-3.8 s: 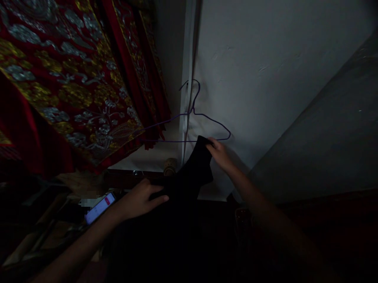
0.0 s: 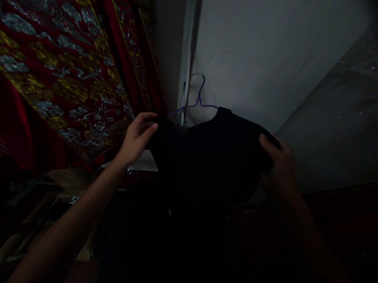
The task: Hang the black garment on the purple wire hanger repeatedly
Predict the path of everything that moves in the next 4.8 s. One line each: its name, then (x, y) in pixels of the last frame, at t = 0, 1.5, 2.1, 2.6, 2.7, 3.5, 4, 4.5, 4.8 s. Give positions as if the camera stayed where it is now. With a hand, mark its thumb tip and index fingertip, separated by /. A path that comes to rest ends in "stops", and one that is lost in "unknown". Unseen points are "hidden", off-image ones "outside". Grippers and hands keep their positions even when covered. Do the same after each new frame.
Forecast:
black garment: (198, 193) (181, 192) (184, 202) (179, 195) (178, 192) (181, 189) (176, 196) (175, 194) (184, 198)
purple wire hanger: (200, 119) hidden (181, 127) stops
left hand: (158, 125)/(157, 118) (169, 173)/(175, 160) (178, 193)/(183, 194) (180, 202)/(186, 195) (177, 199)/(180, 191) (168, 121)/(168, 121) (176, 133)/(175, 133) (177, 162)/(179, 165) (181, 149)/(169, 134)

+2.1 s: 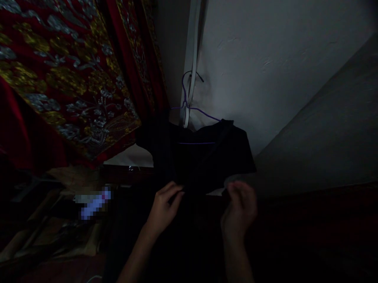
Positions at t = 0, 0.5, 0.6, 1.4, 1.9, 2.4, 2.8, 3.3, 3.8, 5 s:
black garment: (190, 200) (184, 193) (184, 190) (186, 187) (183, 194) (181, 192) (191, 196) (181, 209) (170, 220) (166, 204)
left hand: (183, 191)/(188, 192) (187, 200)/(192, 193) (183, 198)/(186, 189) (172, 116)/(172, 116) (181, 128)/(180, 129) (181, 159)/(184, 161) (186, 146)/(174, 129) (152, 123)/(153, 126) (148, 163)/(155, 164) (136, 165)/(138, 170)
right hand: (228, 184)/(234, 182) (188, 199)/(186, 199) (188, 200)/(188, 202) (191, 200)/(193, 205) (194, 137)/(194, 122) (222, 96)/(220, 107) (289, 140)/(283, 148) (242, 182)/(240, 185) (192, 184)/(187, 184) (199, 137)/(205, 146)

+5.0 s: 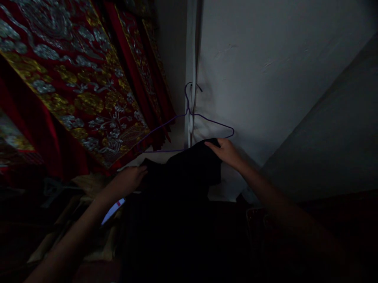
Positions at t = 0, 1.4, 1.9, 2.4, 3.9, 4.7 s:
black garment: (176, 208) (190, 188) (191, 187) (193, 187) (193, 184) (176, 190)
purple wire hanger: (189, 129) (189, 129) (189, 129) (189, 129) (216, 124) (196, 124)
left hand: (147, 171)/(148, 175) (151, 123)/(154, 125) (158, 123)/(161, 124) (159, 129)/(158, 132) (151, 150)/(162, 155) (171, 200)/(168, 196)
right hand: (204, 142)/(212, 150) (246, 128)/(248, 124) unknown

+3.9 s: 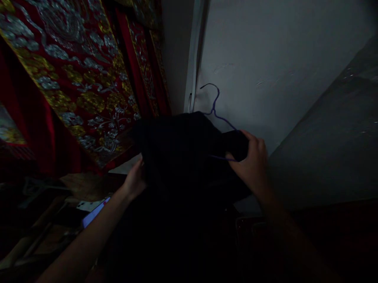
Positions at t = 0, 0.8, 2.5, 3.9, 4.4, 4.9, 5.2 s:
black garment: (186, 189) (169, 194) (175, 198) (188, 204) (185, 205) (174, 213) (185, 219)
purple wire hanger: (211, 132) (193, 132) stops
left hand: (147, 152)/(158, 158) (163, 204)/(160, 200) (174, 219)/(181, 221) (185, 176)/(184, 161) (184, 140)/(185, 141) (142, 165)/(141, 172) (174, 174)/(173, 176)
right hand: (229, 152)/(241, 131) (197, 163)/(194, 145) (182, 208)/(182, 202) (188, 139)/(188, 146) (189, 147)/(191, 154) (187, 192)/(188, 198) (197, 198)/(198, 204)

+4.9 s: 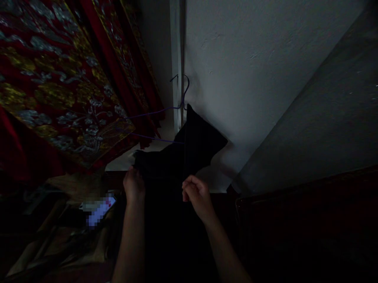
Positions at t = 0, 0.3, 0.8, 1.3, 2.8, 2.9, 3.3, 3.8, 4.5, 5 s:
black garment: (171, 204) (183, 209) (188, 224) (176, 209) (193, 190) (190, 190) (187, 188) (196, 184) (160, 214) (178, 190)
purple wire hanger: (176, 123) (176, 123) (176, 123) (176, 123) (176, 123) (176, 123) (183, 118) (183, 103) (140, 174) (149, 126)
left hand: (134, 161)/(134, 168) (167, 167)/(167, 169) (181, 178)/(186, 167) (169, 187)/(169, 188) (151, 127)/(154, 126) (151, 124)/(156, 118) (152, 118)/(154, 118) (161, 113)/(170, 113) (138, 185)/(143, 180) (123, 138)/(122, 127)
right hand: (182, 183)/(184, 189) (194, 188)/(196, 193) (190, 184)/(187, 185) (189, 138)/(191, 145) unknown

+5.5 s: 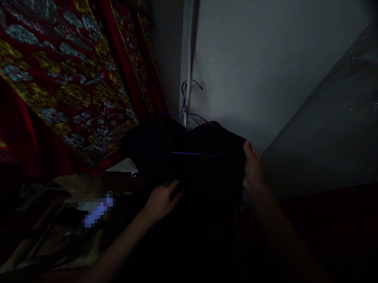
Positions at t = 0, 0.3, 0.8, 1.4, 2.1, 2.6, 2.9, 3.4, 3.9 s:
left hand: (180, 192)/(183, 182) (183, 188)/(182, 185) (193, 201)/(192, 201) (189, 199)/(190, 188) (178, 126)/(181, 123) (177, 134)/(179, 133) (186, 134)/(185, 140) (190, 140)/(187, 146) (191, 156)/(189, 162)

